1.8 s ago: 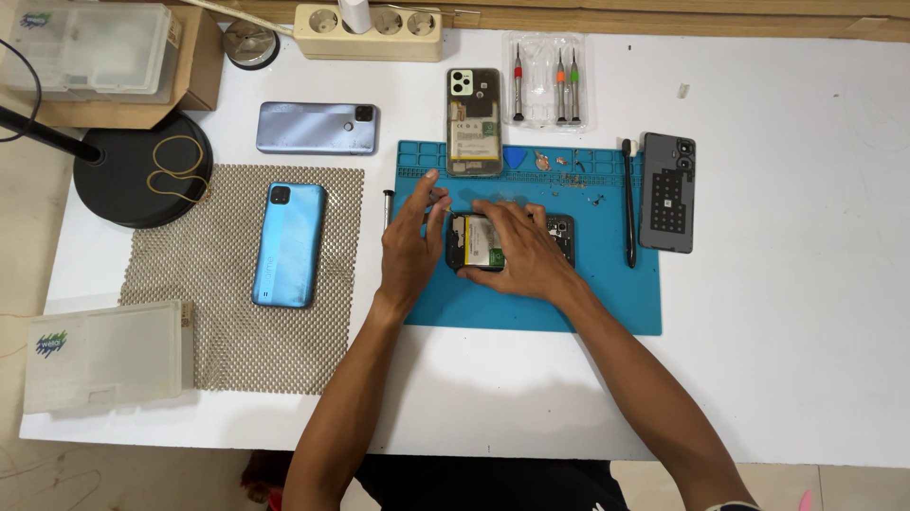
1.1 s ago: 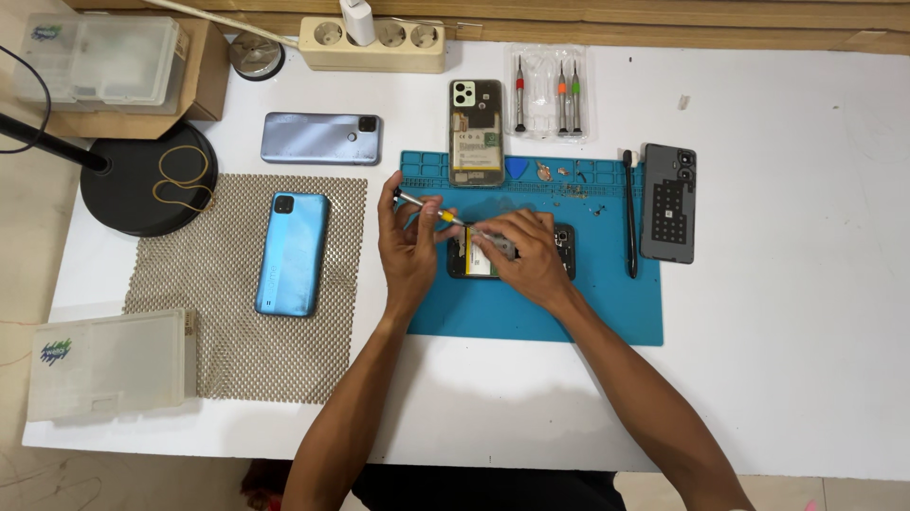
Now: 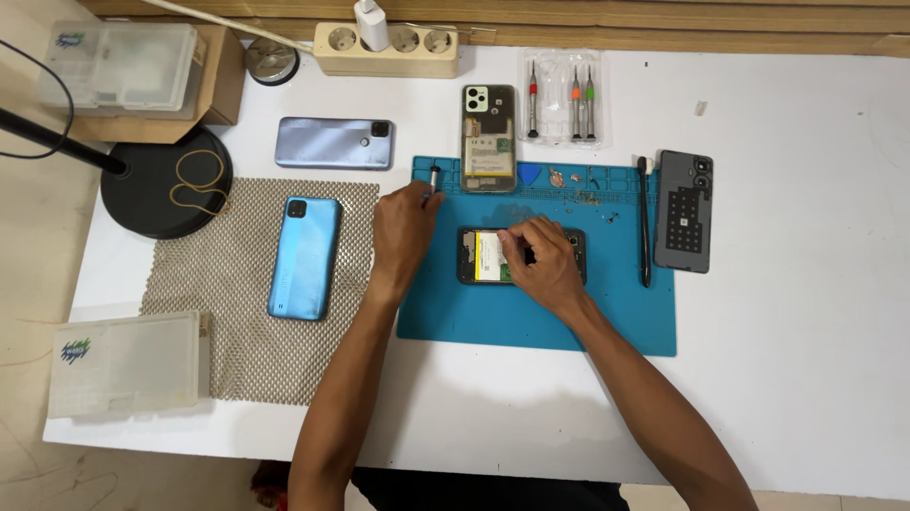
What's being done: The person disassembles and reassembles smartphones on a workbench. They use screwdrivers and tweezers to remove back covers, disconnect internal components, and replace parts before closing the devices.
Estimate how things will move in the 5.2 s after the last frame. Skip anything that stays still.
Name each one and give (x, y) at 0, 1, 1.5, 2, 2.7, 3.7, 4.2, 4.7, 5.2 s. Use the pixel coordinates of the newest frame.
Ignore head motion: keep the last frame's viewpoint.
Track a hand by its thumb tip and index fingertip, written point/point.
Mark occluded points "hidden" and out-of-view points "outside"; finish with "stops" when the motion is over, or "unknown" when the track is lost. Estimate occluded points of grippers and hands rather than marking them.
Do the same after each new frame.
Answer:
silver precision screwdriver with black cap: hidden (421, 197) (446, 211) (462, 212) (465, 220) (459, 214) (459, 209) (455, 211) (463, 214)
left hand: (440, 194)/(430, 199) (442, 209)/(435, 194) (454, 220)/(438, 186) (463, 229)/(461, 189) (465, 234)/(467, 199) (470, 222)/(460, 185) (477, 225)/(457, 175) (474, 231)/(450, 183) (470, 233)/(454, 199)

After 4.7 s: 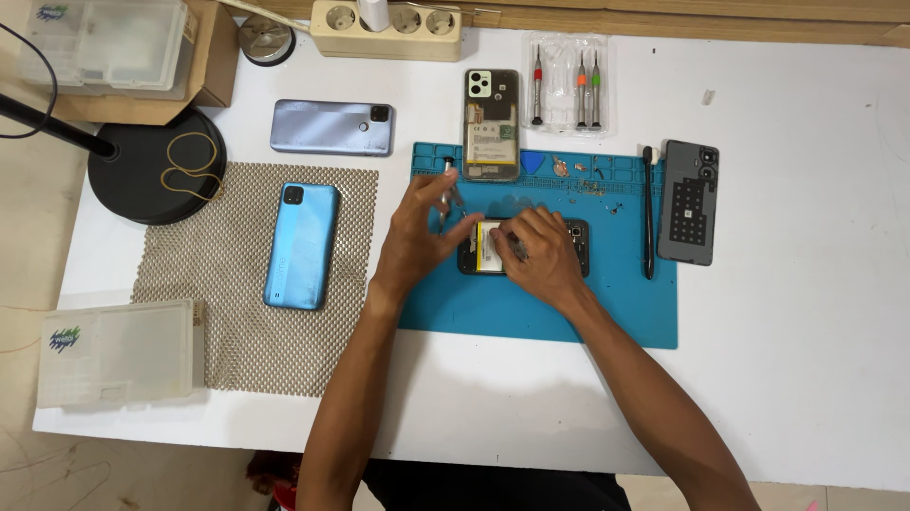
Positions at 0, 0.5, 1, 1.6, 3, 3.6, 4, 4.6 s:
silver precision screwdriver with black cap: (456, 199) (466, 202) (461, 194) (434, 185) hidden (474, 199) (474, 199) (464, 198)
left hand: (475, 219)/(452, 170) (472, 222)/(457, 186) (467, 218)/(453, 167) (457, 205)/(404, 153) (478, 224)/(491, 195) (479, 216)/(471, 177) (480, 218)/(467, 178) (476, 217)/(456, 171)
right hand: (495, 236)/(504, 238) (497, 237)/(504, 237) (495, 235)/(505, 238) (487, 240)/(495, 225) (487, 238)/(494, 227) (488, 239)/(494, 227) (490, 240)/(496, 231) (504, 230)/(504, 211)

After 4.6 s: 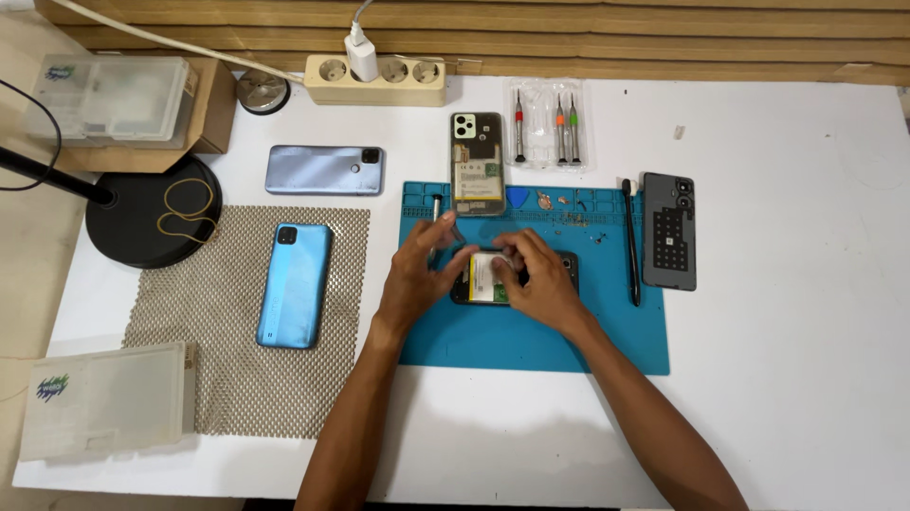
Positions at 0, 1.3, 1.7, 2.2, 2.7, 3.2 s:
silver precision screwdriver with black cap: (456, 236) (458, 232) (459, 231) (464, 232) (438, 228) (441, 229)
left hand: (469, 253)/(448, 211) (472, 248)/(452, 204) (475, 244)/(453, 200) (470, 252)/(457, 211) (454, 245)/(414, 202) (461, 248)/(416, 198)
right hand: (496, 265)/(496, 247) (495, 266)/(495, 249) (494, 265)/(495, 252) (493, 265)/(494, 255) (496, 263)/(494, 254) (477, 280)/(482, 255)

